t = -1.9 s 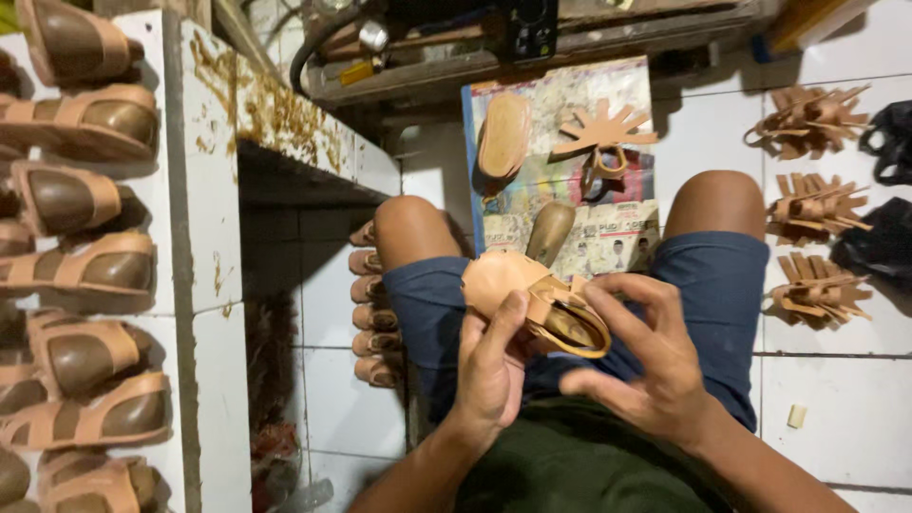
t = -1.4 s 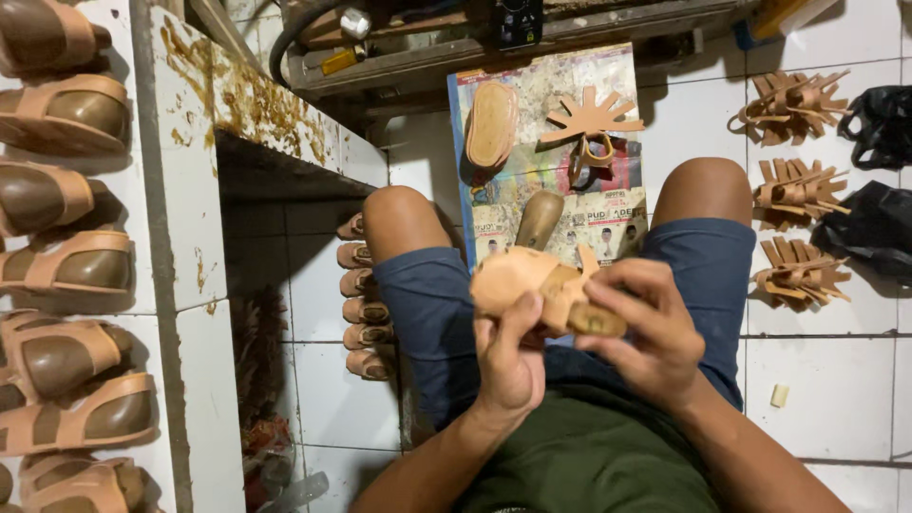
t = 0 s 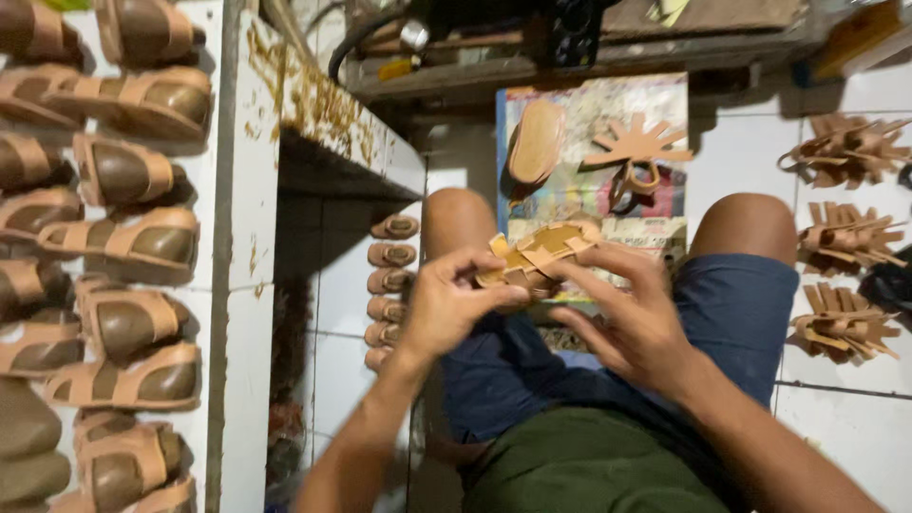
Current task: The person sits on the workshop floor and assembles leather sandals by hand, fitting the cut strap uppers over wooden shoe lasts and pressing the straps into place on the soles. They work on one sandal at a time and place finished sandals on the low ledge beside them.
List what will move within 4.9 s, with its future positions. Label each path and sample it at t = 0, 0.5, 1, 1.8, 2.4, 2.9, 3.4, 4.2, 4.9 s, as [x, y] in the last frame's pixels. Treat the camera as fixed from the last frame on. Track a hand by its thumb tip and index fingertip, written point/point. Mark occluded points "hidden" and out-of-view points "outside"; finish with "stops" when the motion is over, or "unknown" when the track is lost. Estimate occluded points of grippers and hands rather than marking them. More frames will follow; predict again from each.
small tan leather sandal on a last: [540, 256] [473, 275] [478, 281] [489, 315] [494, 316] [505, 269] [521, 289] [481, 299] [484, 306]
left hand: [513, 294]/[503, 272] [477, 284]/[469, 271] [478, 288]/[475, 277] [484, 340]/[471, 322] [486, 344]/[471, 333] [460, 327]/[511, 296] [484, 328]/[536, 313] [480, 326]/[458, 316] [478, 328]/[461, 319]
right hand: [566, 307]/[571, 263] [479, 269]/[488, 260] [477, 274]/[480, 260] [487, 333]/[492, 287] [499, 300]/[487, 279] [492, 222]/[479, 243] [499, 256]/[515, 266] [486, 291]/[473, 266] [496, 304]/[471, 284]

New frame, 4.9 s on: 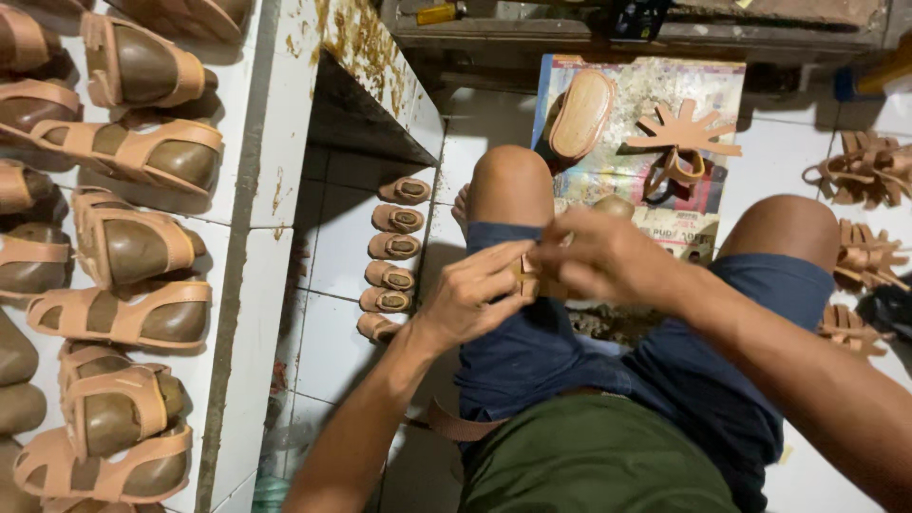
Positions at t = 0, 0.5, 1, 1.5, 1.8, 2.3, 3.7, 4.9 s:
small tan leather sandal on a last: [537, 274] [546, 230] [607, 202] [567, 217] [539, 216] [538, 245] [528, 243] [537, 316]
left hand: [526, 297]/[510, 285] [549, 277]/[505, 251] [593, 261]/[589, 193] [551, 228]/[560, 194] [523, 209]/[536, 190] [546, 241]/[543, 222] [478, 201]/[544, 187] [492, 333]/[515, 282]
right hand: [551, 274]/[527, 249] [597, 224]/[598, 176] [613, 247]/[594, 207] [574, 224]/[575, 173] [571, 199]/[546, 165] [562, 250]/[552, 213] [597, 311]/[598, 289] [597, 248]/[582, 274]

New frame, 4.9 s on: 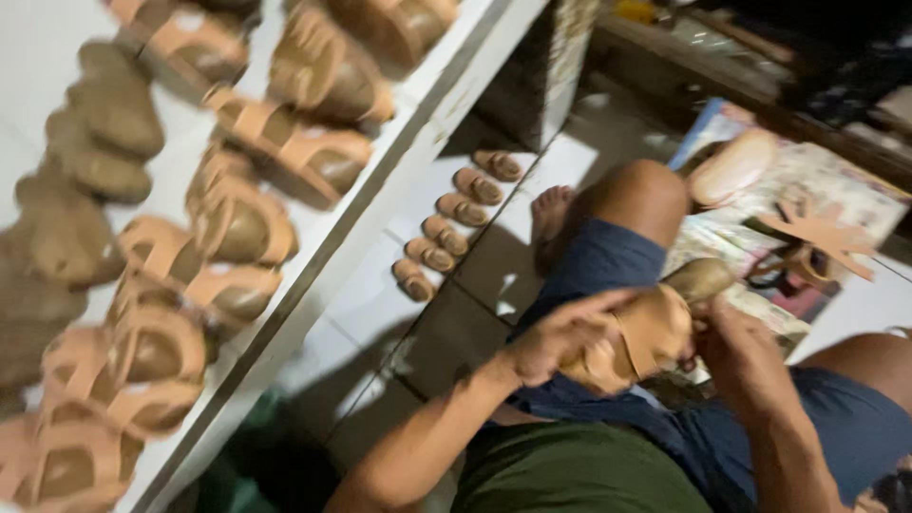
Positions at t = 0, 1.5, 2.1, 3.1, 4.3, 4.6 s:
small tan leather sandal on a last: [631, 339] [635, 287] [631, 322] [614, 276] [506, 146] [513, 152]
left hand: [601, 334]/[631, 298] [638, 250]/[684, 238] [635, 231]/[704, 278] [653, 269]/[646, 221] [551, 98]/[532, 102] [619, 107]/[619, 100]
right hand: [717, 304]/[684, 322] [650, 363]/[710, 321] [666, 369]/[713, 343] [645, 331]/[689, 294] [712, 273]/[727, 260] [673, 290]/[725, 264]

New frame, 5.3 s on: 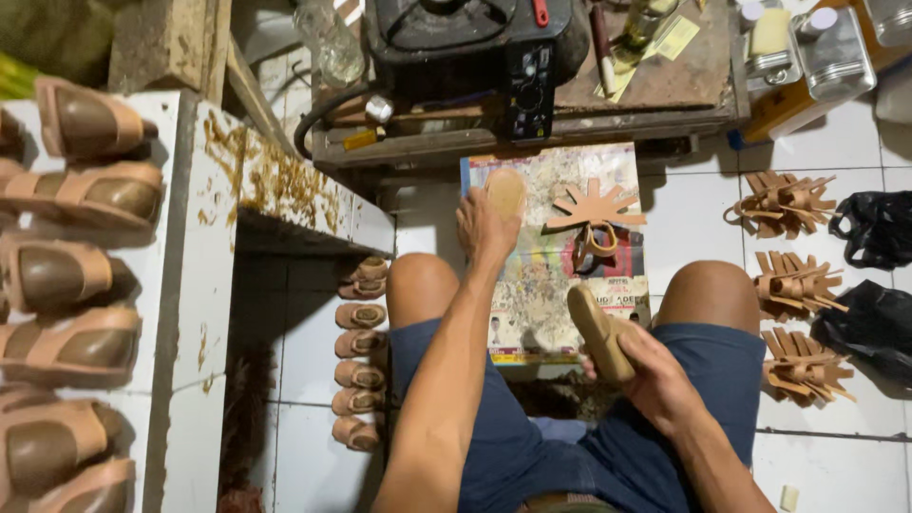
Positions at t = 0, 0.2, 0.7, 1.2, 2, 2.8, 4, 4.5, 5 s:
brown wooden shoe last: [600, 335] [606, 323] [544, 315] [579, 350] [569, 371] [544, 346] [573, 359] [484, 317] [528, 370]
flat oval tan insole: [504, 197] [497, 197] [521, 288] [552, 308] [551, 329] [523, 311] [553, 312] hidden hidden
fan-shaped tan leather strap upper: [596, 218] [596, 218] [596, 218] [596, 218] [596, 218] [596, 218] [637, 344] [633, 328] [524, 337]
left hand: [512, 218]/[485, 194] [511, 217]/[491, 192] [580, 376]/[522, 312] [633, 475]/[543, 312] [608, 501]/[537, 337] [568, 429]/[510, 316] [619, 499]/[541, 328] [489, 364]/[455, 285] [540, 378]/[536, 328]
right hand: [626, 334]/[594, 317] [625, 338]/[604, 314] [567, 381]/[586, 324] [604, 417]/[640, 375] [588, 456]/[623, 405] [581, 414]/[594, 360] [597, 421]/[627, 381] [635, 369]/[646, 362] [559, 426]/[574, 416]

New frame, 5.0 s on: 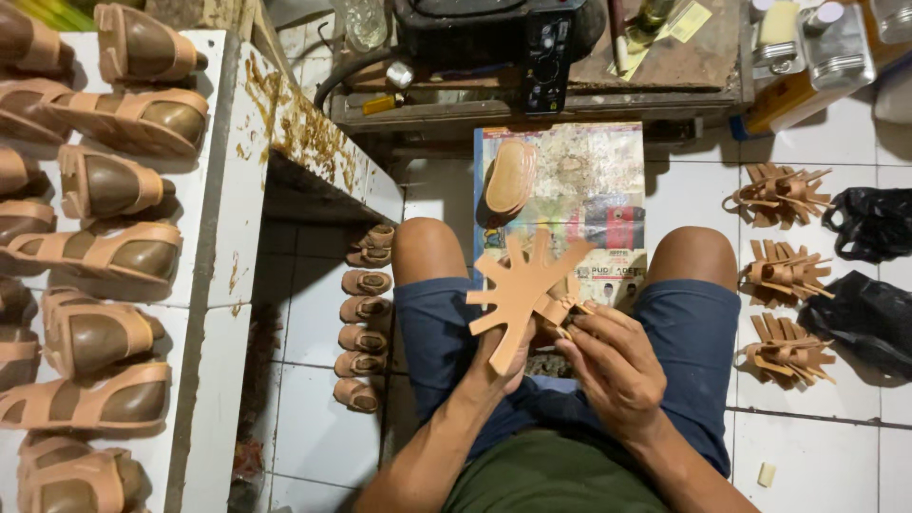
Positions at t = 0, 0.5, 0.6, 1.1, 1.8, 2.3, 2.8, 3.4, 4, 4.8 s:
brown wooden shoe last: [530, 313] [543, 310] [545, 322] [566, 392] [568, 492] [572, 479] [573, 468] [573, 471] [572, 466] [560, 483]
fan-shaped tan leather strap upper: [527, 289] [560, 284] [567, 295] [582, 360] [577, 463] [576, 449] [574, 432] [576, 435] [575, 434] [564, 457]
left hand: [544, 305]/[542, 267] [579, 341]/[578, 308] [584, 359]/[579, 306] [591, 426]/[579, 328] outside/[566, 418] [572, 478]/[568, 433] [572, 478]/[563, 424] [569, 473]/[563, 424] [572, 473]/[565, 422] [551, 488]/[539, 432]
right hand: [559, 340]/[573, 328] [577, 351]/[627, 324] [601, 337]/[657, 299] [595, 370]/[594, 369] [582, 493]/[586, 472] [588, 490]/[587, 464] [585, 466]/[575, 451] [587, 477]/[570, 453] [586, 467]/[564, 432] [587, 481]/[571, 456]

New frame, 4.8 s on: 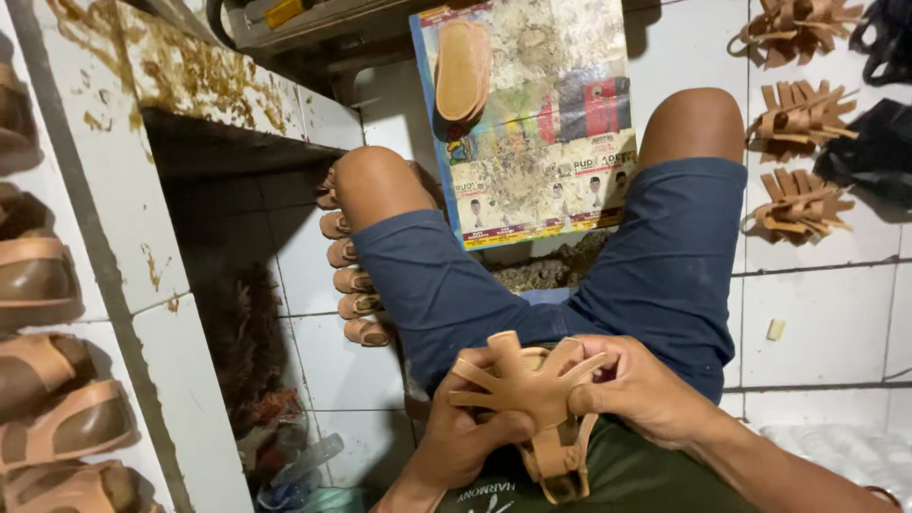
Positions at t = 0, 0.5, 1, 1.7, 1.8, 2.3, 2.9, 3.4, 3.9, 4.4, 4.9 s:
brown wooden shoe last: [543, 410] [534, 429] [532, 441] [560, 414] [564, 409] [606, 420] [553, 376] [605, 417] [604, 426] [561, 445] [560, 446]
fan-shaped tan leather strap upper: [534, 396] [519, 407] [515, 427] [558, 392] [565, 391] [622, 391] [551, 352] [624, 392] [610, 411] [567, 436] [570, 431]
left hand: [529, 424]/[516, 363] [503, 429]/[498, 360] [501, 460]/[515, 389] [557, 437]/[548, 364] [556, 434]/[556, 364] [554, 399]/[551, 394] [510, 361]/[529, 338] [550, 389]/[558, 389] [551, 433]/[578, 310] [566, 438]/[551, 386] [557, 450]/[538, 385]
right hand: [573, 402]/[555, 377] [575, 388]/[571, 398] [563, 418]/[550, 407] [585, 432]/[552, 335] [585, 424]/[551, 355] [650, 395]/[613, 341] [572, 372]/[555, 335] [656, 402]/[616, 347] [634, 444]/[598, 348] [599, 393]/[589, 360] [566, 362]/[570, 371]

